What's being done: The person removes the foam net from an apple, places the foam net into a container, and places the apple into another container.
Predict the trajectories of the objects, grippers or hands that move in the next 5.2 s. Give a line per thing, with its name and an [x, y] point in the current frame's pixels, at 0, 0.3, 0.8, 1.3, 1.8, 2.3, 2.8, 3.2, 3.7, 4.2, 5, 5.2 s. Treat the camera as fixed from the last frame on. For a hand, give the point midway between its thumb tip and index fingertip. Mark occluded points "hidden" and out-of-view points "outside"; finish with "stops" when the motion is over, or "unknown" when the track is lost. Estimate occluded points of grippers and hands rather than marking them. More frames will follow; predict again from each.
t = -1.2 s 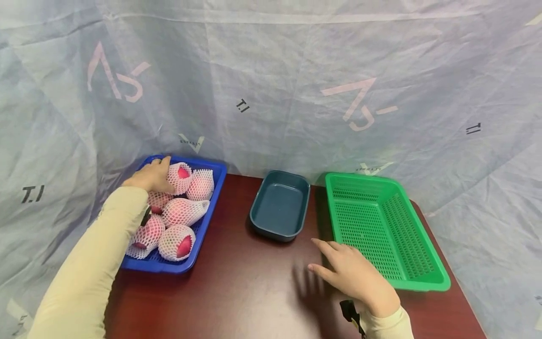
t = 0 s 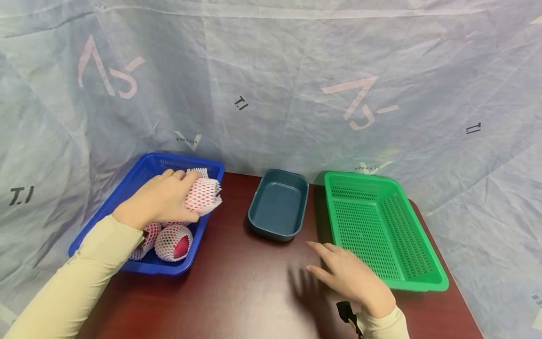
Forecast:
red apple: [198, 196] [218, 215] [249, 231] [270, 236] [276, 243] [281, 241] [289, 239] [304, 239] [320, 251] [342, 255] [340, 252] [334, 251]
white foam net: [202, 196] [222, 215] [253, 230] [272, 235] [277, 242] [277, 242] [274, 237] [267, 221] [285, 182] [294, 181] [285, 194] [285, 194]
left hand: [199, 195] [219, 214] [245, 228] [265, 232] [272, 239] [269, 238] [256, 231] [249, 215] [272, 181] [285, 177] [271, 222] [257, 245]
right hand: [308, 255] [313, 253] [308, 241] [290, 236] [280, 242] [285, 245] [289, 241] [303, 244] [316, 253] [334, 259] [330, 256] [327, 256]

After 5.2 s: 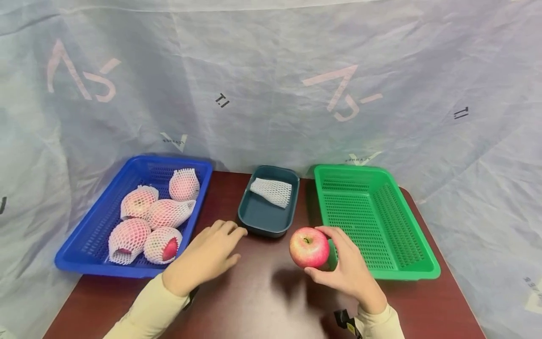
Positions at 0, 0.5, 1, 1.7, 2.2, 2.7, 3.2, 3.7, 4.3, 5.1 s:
red apple: [309, 248] [319, 239] [346, 199] [333, 195] stops
left hand: [243, 244] [224, 252] [201, 254] [184, 258] [189, 257] [192, 252] [193, 248] [163, 222] [136, 229] [134, 229]
right hand: [312, 251] [322, 241] [350, 200] [335, 195] [338, 192] [333, 230] [323, 257] [321, 265] [315, 272] [306, 285]

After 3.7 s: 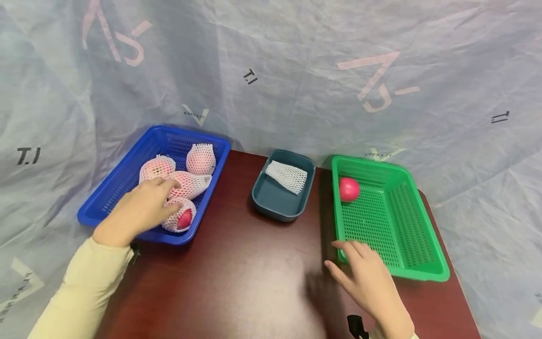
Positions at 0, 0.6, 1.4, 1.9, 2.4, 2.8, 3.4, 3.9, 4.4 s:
streaked red apple: [148, 205] [149, 204] [149, 203] [164, 179] [201, 202] [222, 218] [254, 235] [260, 232] [269, 234]
white foam net: [147, 208] [148, 208] [148, 206] [167, 178] [206, 203] [227, 218] [258, 235] [264, 232] [271, 235]
left hand: [180, 196] [154, 199] [151, 199] [161, 182] [204, 202] [224, 217] [255, 232] [263, 230] [269, 230]
right hand: [331, 255] [324, 262] [314, 273] [315, 277] [316, 270] [313, 252] [284, 237] [276, 237] [276, 242]

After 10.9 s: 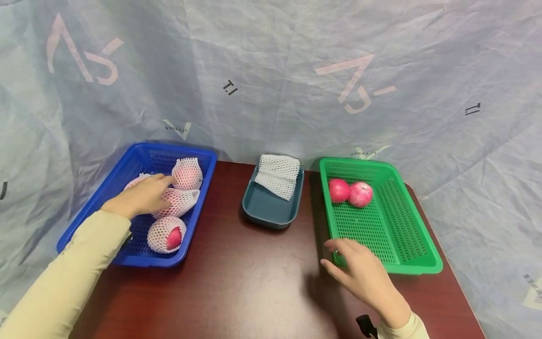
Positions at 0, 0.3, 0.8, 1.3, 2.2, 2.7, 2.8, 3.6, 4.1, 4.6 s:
large red apple: [170, 202] [173, 202] [175, 201] [173, 201] [168, 194] [192, 213] [202, 219] [238, 238] [259, 241] [268, 244]
white foam net: [178, 202] [180, 202] [181, 200] [179, 201] [177, 194] [205, 213] [214, 220] [250, 238] [269, 242] [272, 247]
left hand: [174, 194] [172, 201] [173, 203] [170, 202] [167, 196] [193, 212] [200, 218] [233, 238] [254, 240] [263, 245]
right hand: [325, 255] [323, 258] [318, 261] [316, 262] [317, 261] [315, 260] [315, 260] [289, 245] [284, 248] [274, 253]

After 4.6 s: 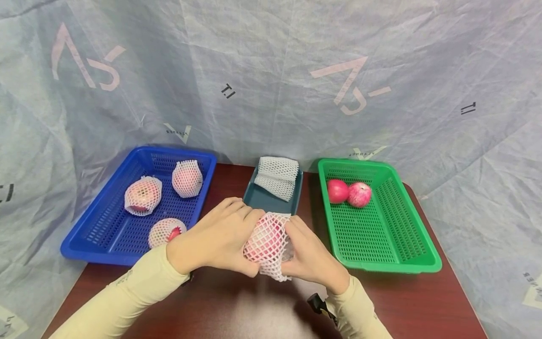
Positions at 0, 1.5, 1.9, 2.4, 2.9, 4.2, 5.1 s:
large red apple: [263, 241] [284, 248] [324, 246] [333, 255] [329, 252] [376, 210] [374, 215]
white foam net: [268, 245] [267, 247] [255, 224] [270, 197] [272, 205] stops
left hand: [260, 243] [228, 240] [226, 217] [247, 190] [237, 196] [173, 254] [178, 248]
right hand: [272, 252] [290, 251] [326, 251] [334, 259] [332, 256] [387, 201] [354, 238]

